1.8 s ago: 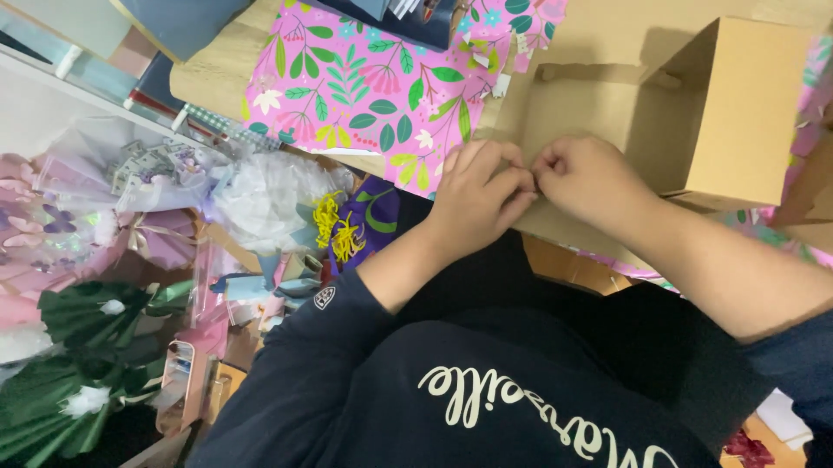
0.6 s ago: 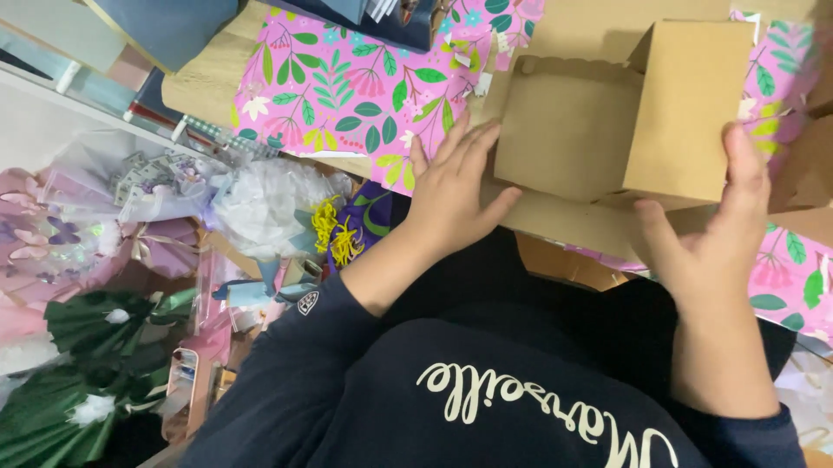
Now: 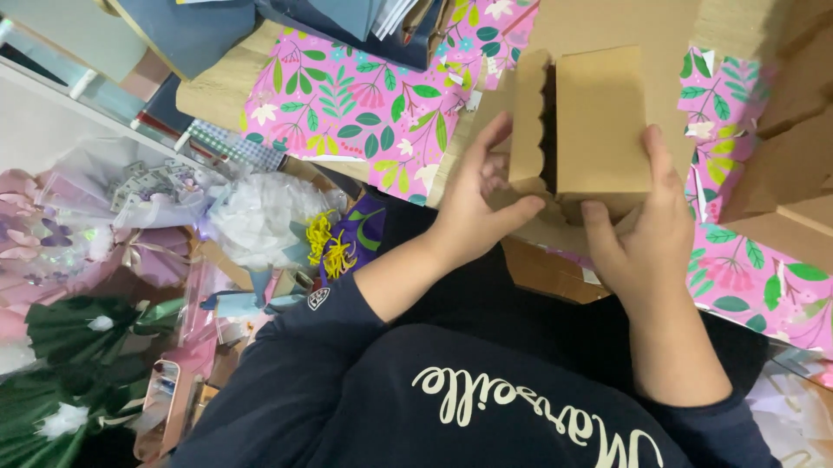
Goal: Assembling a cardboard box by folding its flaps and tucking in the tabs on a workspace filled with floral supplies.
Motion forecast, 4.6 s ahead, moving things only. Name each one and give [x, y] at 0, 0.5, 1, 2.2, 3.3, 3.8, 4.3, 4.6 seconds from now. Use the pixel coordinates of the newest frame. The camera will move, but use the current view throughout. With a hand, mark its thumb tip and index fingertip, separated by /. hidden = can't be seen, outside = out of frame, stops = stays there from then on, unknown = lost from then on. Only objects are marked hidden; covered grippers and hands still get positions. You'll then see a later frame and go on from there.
kraft cardboard box with scalloped lid: [583, 127] [576, 139] [579, 142] [549, 249] [629, 296] [620, 292] [612, 286] [615, 254]
left hand: [539, 199]/[502, 117] [557, 225]/[520, 124] [537, 222]/[522, 137] [446, 344]/[497, 164] [547, 362]/[620, 199] [535, 362]/[594, 193] [530, 360]/[608, 185] [556, 343]/[615, 168]
right hand: [594, 203]/[654, 133] [599, 200]/[663, 147] [572, 211]/[647, 150] [494, 326]/[589, 259] [755, 366]/[677, 245] [700, 308]/[673, 224] [690, 296]/[680, 187] [710, 247]/[668, 169]

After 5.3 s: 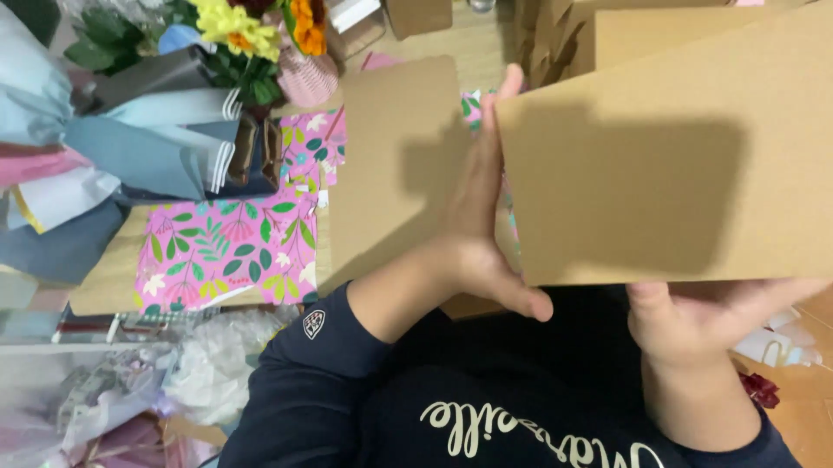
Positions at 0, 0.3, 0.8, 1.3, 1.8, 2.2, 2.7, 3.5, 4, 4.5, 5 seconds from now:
kraft cardboard box with scalloped lid: [670, 162] [712, 31] [694, 17] [681, 9] hidden hidden hidden hidden hidden hidden hidden
flat die-cut cardboard box blank: [404, 169] [404, 169] [404, 169] [407, 183] [410, 192] [399, 197] [396, 191] [382, 183] [396, 189] stops
left hand: [547, 310]/[491, 97] [651, 110]/outside [624, 149]/[569, 27] [466, 276]/[465, 212] [377, 314]/[364, 259] [376, 316]/[360, 265] [366, 316]/[359, 265] [322, 240]/[321, 251] [412, 290]/[391, 233] [403, 302]/[370, 232] [408, 308]/[379, 248]
right hand: [648, 279]/[777, 215] [766, 94]/outside [744, 81]/outside [525, 311]/[544, 270] [447, 311]/[436, 253] [437, 303]/[428, 258] [449, 299]/[422, 258] [422, 225]/[404, 218] [398, 262]/[393, 209] [390, 288]/[397, 215] [409, 303]/[387, 250]

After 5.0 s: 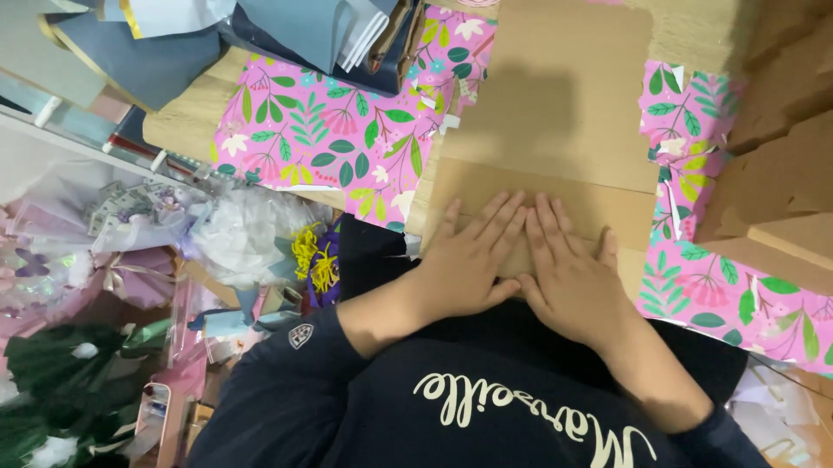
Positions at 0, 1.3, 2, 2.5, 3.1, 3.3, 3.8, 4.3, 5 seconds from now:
flat die-cut cardboard box blank: [553, 143] [543, 181] [563, 164] [553, 158] [545, 161] [546, 163] [541, 169] [545, 172] [558, 162]
left hand: [524, 284]/[525, 210] [410, 248]/[391, 244] [469, 159]/[439, 128] [470, 166]/[481, 134] [512, 205]/[505, 137] [502, 208]/[494, 141] [521, 272]/[504, 189] [465, 227]/[425, 153] [408, 183]/[394, 156]
right hand: [523, 278]/[527, 214] [614, 291]/[615, 279] [656, 192]/[665, 174] [603, 191]/[653, 155] [538, 266]/[565, 205] [565, 268]/[613, 207] [568, 269]/[590, 209] [588, 262]/[637, 208] [577, 321]/[595, 246]

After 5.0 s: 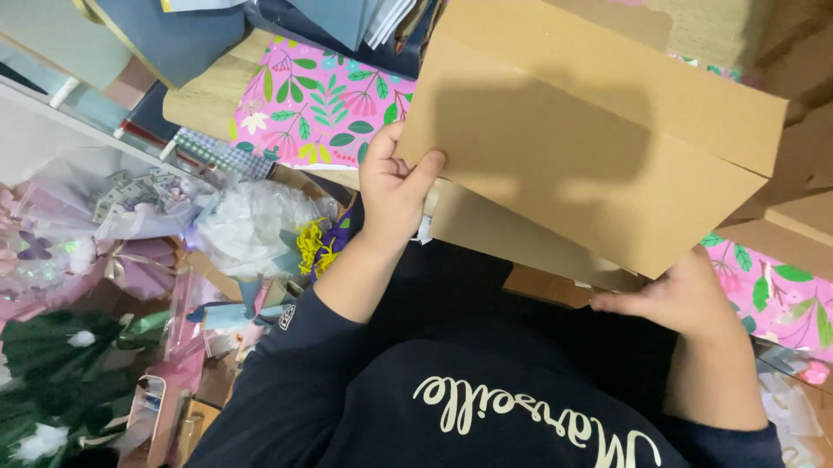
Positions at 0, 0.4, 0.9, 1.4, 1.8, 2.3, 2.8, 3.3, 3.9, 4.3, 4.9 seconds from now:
flat die-cut cardboard box blank: [586, 137] [575, 167] [575, 136] [558, 154] [567, 142] [563, 138] [569, 132] [564, 146] [597, 171] [620, 170] [616, 160]
left hand: [438, 152]/[425, 126] [437, 229]/[445, 155] [487, 151]/[467, 133] [480, 188]/[436, 184] [476, 193]/[490, 188] [486, 228]/[489, 172] [529, 265]/[536, 199] [481, 240]/[460, 173] [467, 200]/[425, 128] [505, 224]/[479, 151] [526, 246]/[529, 176]
right hand: [597, 302]/[616, 226] [671, 213]/[669, 241] [646, 184]/[677, 173] [621, 214]/[720, 179] [546, 244]/[556, 204] [524, 276]/[556, 206] [502, 301]/[534, 216] [572, 302]/[621, 225] [645, 247]/[726, 208] [736, 188]/[766, 177] [588, 240]/[695, 173]

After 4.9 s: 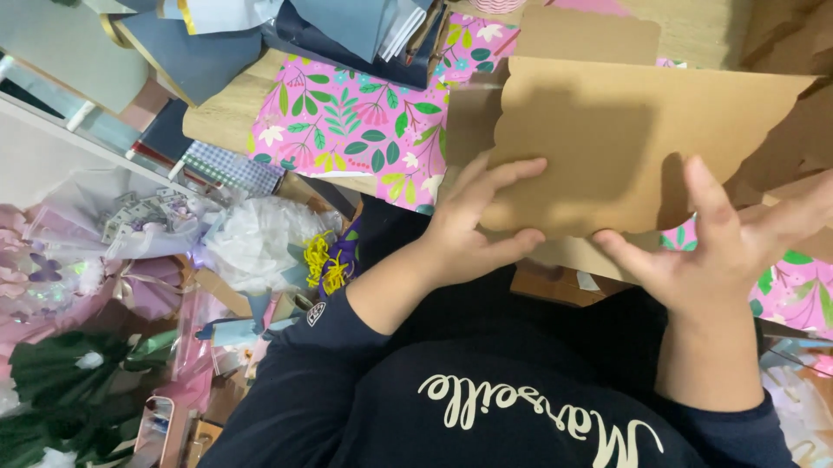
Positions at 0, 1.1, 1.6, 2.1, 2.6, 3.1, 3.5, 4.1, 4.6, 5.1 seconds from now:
flat die-cut cardboard box blank: [618, 149] [612, 170] [612, 176] [594, 181] [584, 174] [555, 179] [563, 165] [573, 150] [545, 151] [552, 151]
left hand: [540, 233]/[540, 166] [545, 254]/[555, 205] [529, 226]/[560, 230] [550, 248]/[572, 236] [556, 245]/[579, 230] [517, 221]/[533, 208] [320, 128]/[336, 112] [385, 137]/[398, 132] [366, 147]/[322, 94] [545, 254]/[548, 207]
right hand: [595, 229]/[691, 160] [565, 232]/[578, 198] [583, 227]/[571, 216] [617, 243]/[599, 231] [611, 253]/[610, 256] [642, 253]/[679, 218] [661, 247]/[778, 192] [696, 220]/[756, 182] [647, 240]/[628, 243] [640, 245]/[635, 215]

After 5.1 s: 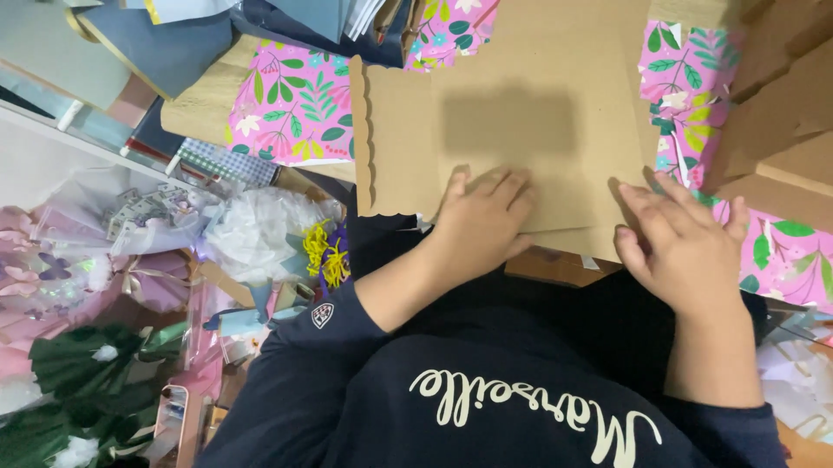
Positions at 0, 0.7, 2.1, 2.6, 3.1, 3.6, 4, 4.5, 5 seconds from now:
flat die-cut cardboard box blank: [534, 130] [527, 119] [533, 128] [552, 122] [555, 117] [551, 107] [546, 98] [546, 94] [534, 99]
left hand: [530, 238]/[530, 189] [504, 179]/[498, 183] [558, 256]/[560, 175] [457, 230]/[464, 184] [460, 214]/[463, 190] [446, 185]/[460, 186] [447, 203]/[439, 177] [435, 160]/[447, 155] [407, 186]/[407, 164]
right hand: [629, 225]/[623, 194] [597, 244]/[599, 208] [562, 240]/[573, 185] [590, 241]/[639, 181] [517, 226]/[526, 209] [522, 163]/[527, 175] [526, 158]/[524, 148] [527, 178]/[521, 164] [475, 206]/[446, 178]

